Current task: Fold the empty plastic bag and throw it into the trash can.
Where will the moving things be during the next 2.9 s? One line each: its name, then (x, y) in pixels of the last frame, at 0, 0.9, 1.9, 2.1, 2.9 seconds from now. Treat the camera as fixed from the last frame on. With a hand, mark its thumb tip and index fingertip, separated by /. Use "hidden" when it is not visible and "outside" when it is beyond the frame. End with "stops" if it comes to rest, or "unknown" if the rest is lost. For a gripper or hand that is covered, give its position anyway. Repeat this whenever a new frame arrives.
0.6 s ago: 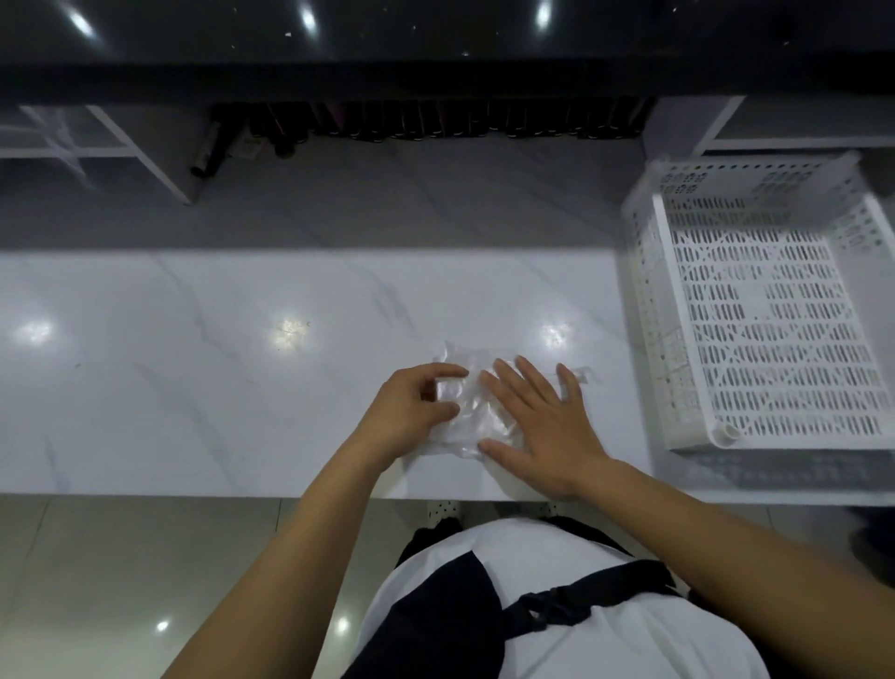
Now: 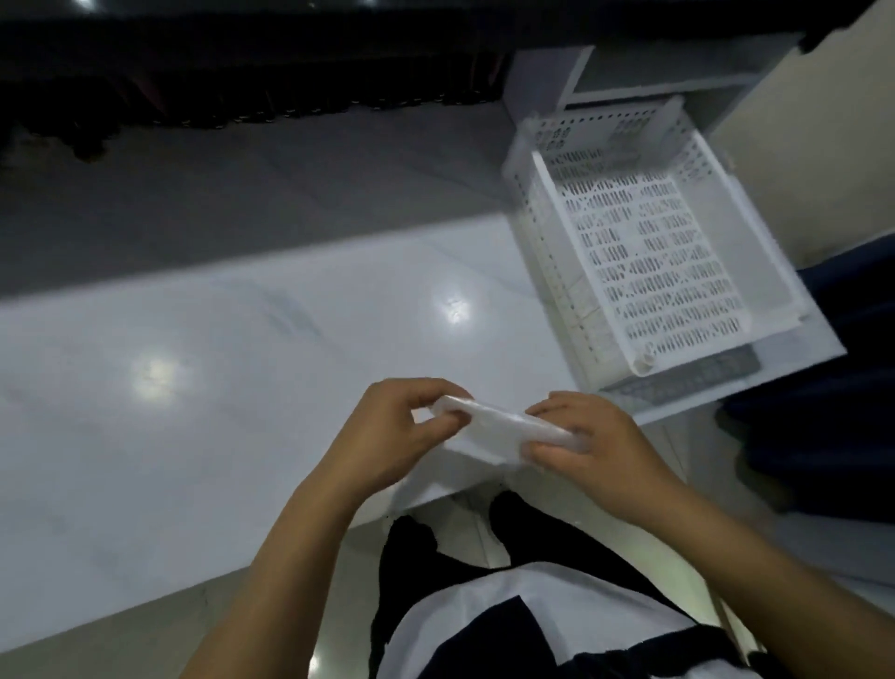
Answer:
clear plastic bag: (501, 427) outside (828, 320) (772, 323) (664, 307)
left hand: (467, 412)/(479, 410) outside (845, 379)/(820, 338) (813, 369)/(770, 343) (696, 341)/(665, 320)
right hand: (523, 448)/(523, 435) outside (888, 383)/(877, 369) (855, 372)/(836, 351) (773, 342)/(755, 329)

